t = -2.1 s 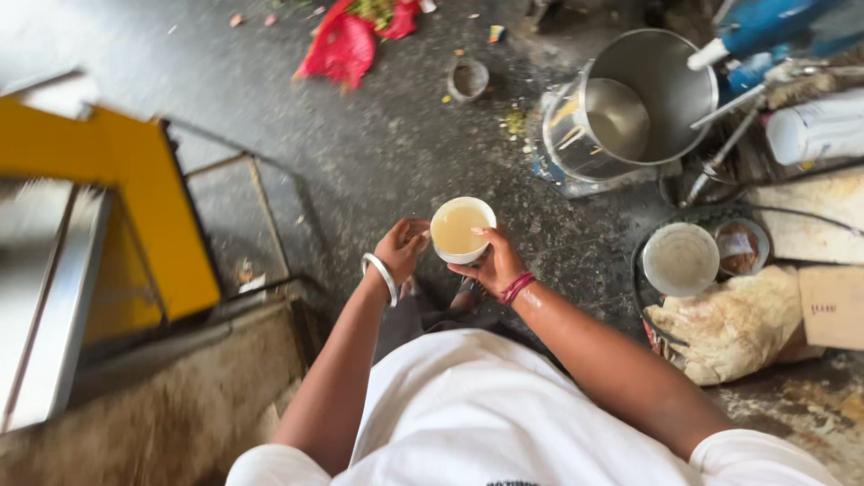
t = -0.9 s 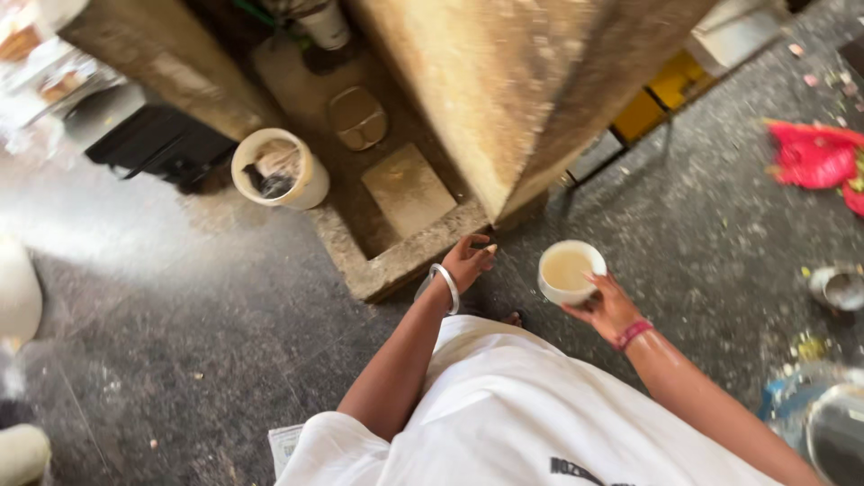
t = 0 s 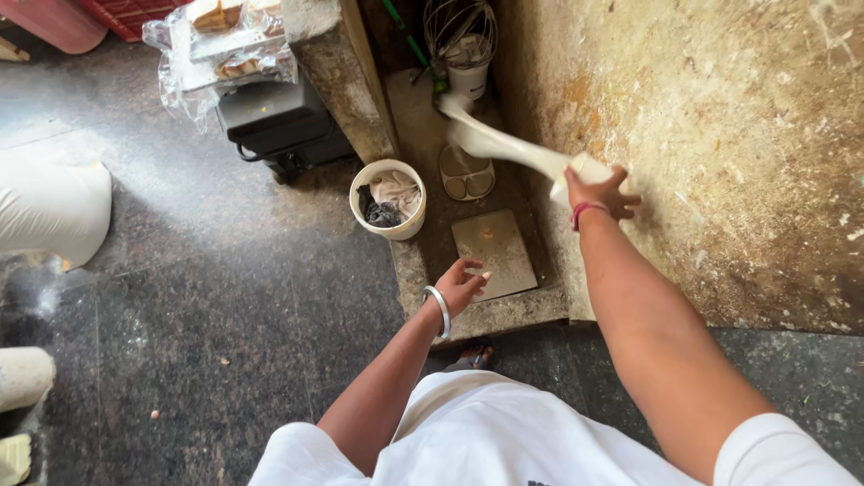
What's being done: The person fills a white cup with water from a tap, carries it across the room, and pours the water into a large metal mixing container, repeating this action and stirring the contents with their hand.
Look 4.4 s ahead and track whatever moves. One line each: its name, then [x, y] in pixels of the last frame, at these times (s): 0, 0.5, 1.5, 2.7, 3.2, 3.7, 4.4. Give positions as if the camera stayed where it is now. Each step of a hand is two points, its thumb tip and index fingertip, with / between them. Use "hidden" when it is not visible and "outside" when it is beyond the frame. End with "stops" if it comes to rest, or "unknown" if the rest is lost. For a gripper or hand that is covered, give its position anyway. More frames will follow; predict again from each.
white plastic cup: [581, 181] [619, 334] [577, 274] [606, 383] [545, 335] [476, 252] [444, 182]
left hand: [486, 277]/[478, 269] [522, 299]/[513, 290] [530, 338]/[522, 328] [511, 355]/[505, 343] [407, 325]/[408, 315] [388, 255]/[389, 247] [386, 151]/[394, 153]
right hand: [568, 177]/[617, 176] [650, 331]/[620, 327] [585, 241]/[586, 264] [636, 379]/[608, 375] [576, 338]/[555, 334] [503, 251]/[488, 253] [460, 182]/[455, 194]

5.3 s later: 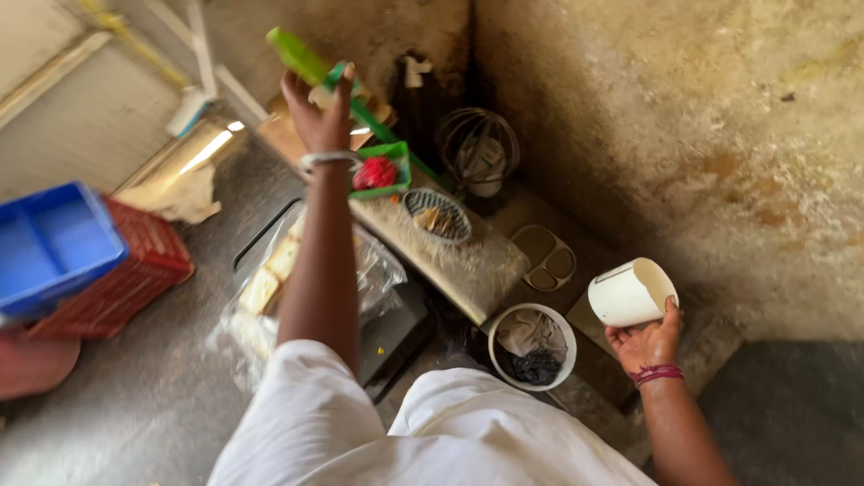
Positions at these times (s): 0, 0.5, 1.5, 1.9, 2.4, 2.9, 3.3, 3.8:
white plastic cup: [632, 293] [614, 291] [601, 277] [598, 280] [595, 286] [594, 294] [597, 315] [597, 330]
green long-handled broom: [362, 113] [404, 99] [425, 107] [435, 119] [431, 124] [404, 102] [356, 109] [346, 113]
large wire whisk: [477, 146] [477, 146] [477, 146] [477, 146] [477, 146] [518, 211] [560, 244] [560, 244]
left hand: [348, 79]/[311, 83] outside/[382, 27] outside outside outside outside [358, 18]/[329, 6] [282, 53]/[198, 64]
right hand: [673, 297]/[636, 295] [653, 300]/[622, 297] [636, 280]/[609, 282] [633, 285]/[607, 286] [627, 289]/[604, 292] [626, 296]/[605, 301] [629, 318]/[604, 322] [628, 332]/[606, 341]

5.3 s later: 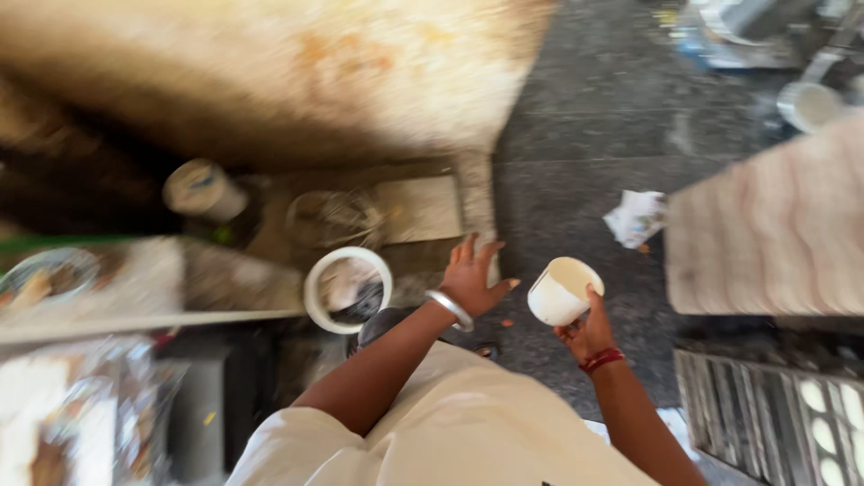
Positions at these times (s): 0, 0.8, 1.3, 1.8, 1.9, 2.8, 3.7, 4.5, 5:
white plastic cup: [564, 292] [690, 215] [730, 25] outside outside outside outside outside outside
left hand: [513, 284]/[499, 238] [625, 142]/[612, 117] outside outside outside outside outside outside outside
right hand: [594, 285]/[578, 291] [727, 212]/[695, 223] [764, 11]/[731, 26] outside outside outside outside outside outside

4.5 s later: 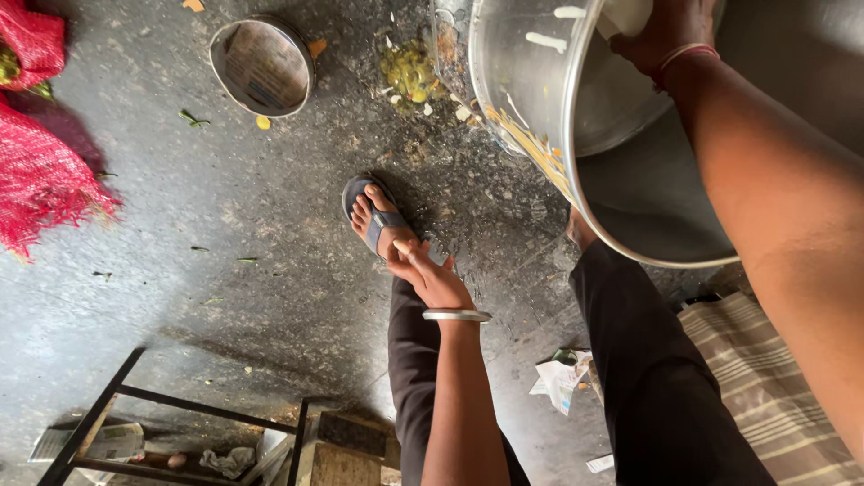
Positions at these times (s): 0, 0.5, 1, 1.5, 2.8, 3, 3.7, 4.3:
white plastic cup: [625, 16] [638, 11] [577, 87] [529, 148] [514, 100] [515, 95] [503, 26] [584, 173]
left hand: [401, 248]/[393, 240] [398, 255]/[397, 243] [406, 253]/[411, 237] [421, 254]/[419, 240] [439, 247]/[436, 246] [432, 241]/[429, 241] [424, 237]/[424, 237] [431, 373]/[408, 354]
right hand: [611, 38]/outside [603, 61]/outside [572, 60]/outside [510, 133]/[513, 58] [539, 143]/[498, 45] [526, 140]/[524, 47] [484, 85]/[483, 20] [602, 225]/[586, 154]

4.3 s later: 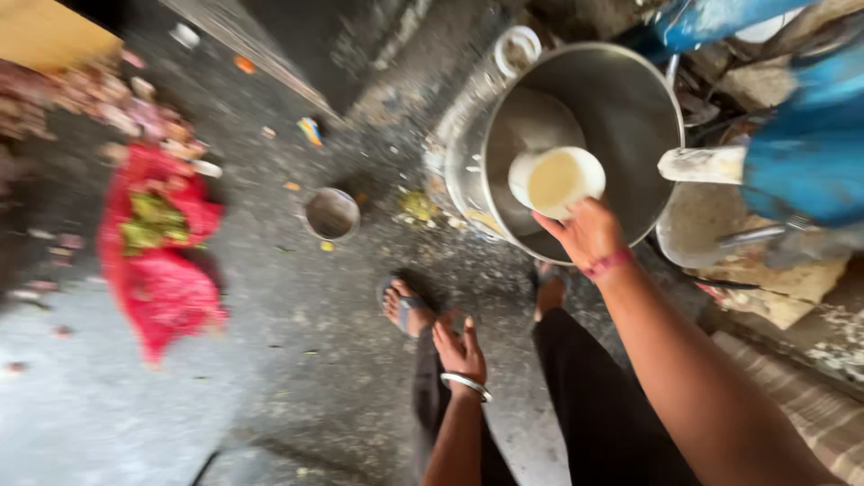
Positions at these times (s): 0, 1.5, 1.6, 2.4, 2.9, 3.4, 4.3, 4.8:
white plastic cup: [558, 181] outside outside outside outside outside outside outside
left hand: [467, 319]/[452, 310] outside outside outside outside outside outside outside
right hand: [567, 205]/[559, 175] outside outside outside outside outside outside outside

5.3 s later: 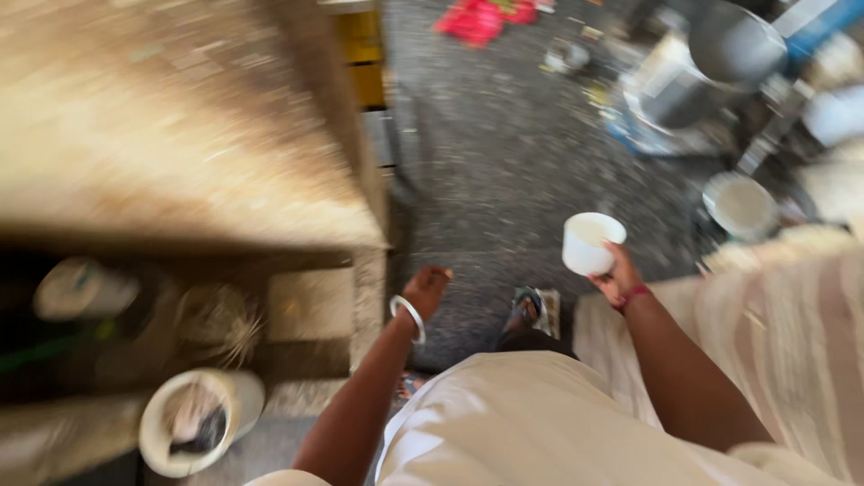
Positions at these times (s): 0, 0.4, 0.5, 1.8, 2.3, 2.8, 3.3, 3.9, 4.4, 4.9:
white plastic cup: [593, 243] [639, 219] [641, 201] outside outside outside outside outside outside outside
left hand: [450, 275]/[448, 277] [575, 214]/[566, 216] [584, 209]/[574, 211] outside outside outside outside outside outside outside
right hand: [606, 239]/[604, 238] [651, 213]/[645, 213] [653, 194]/[646, 196] outside outside outside outside outside outside outside

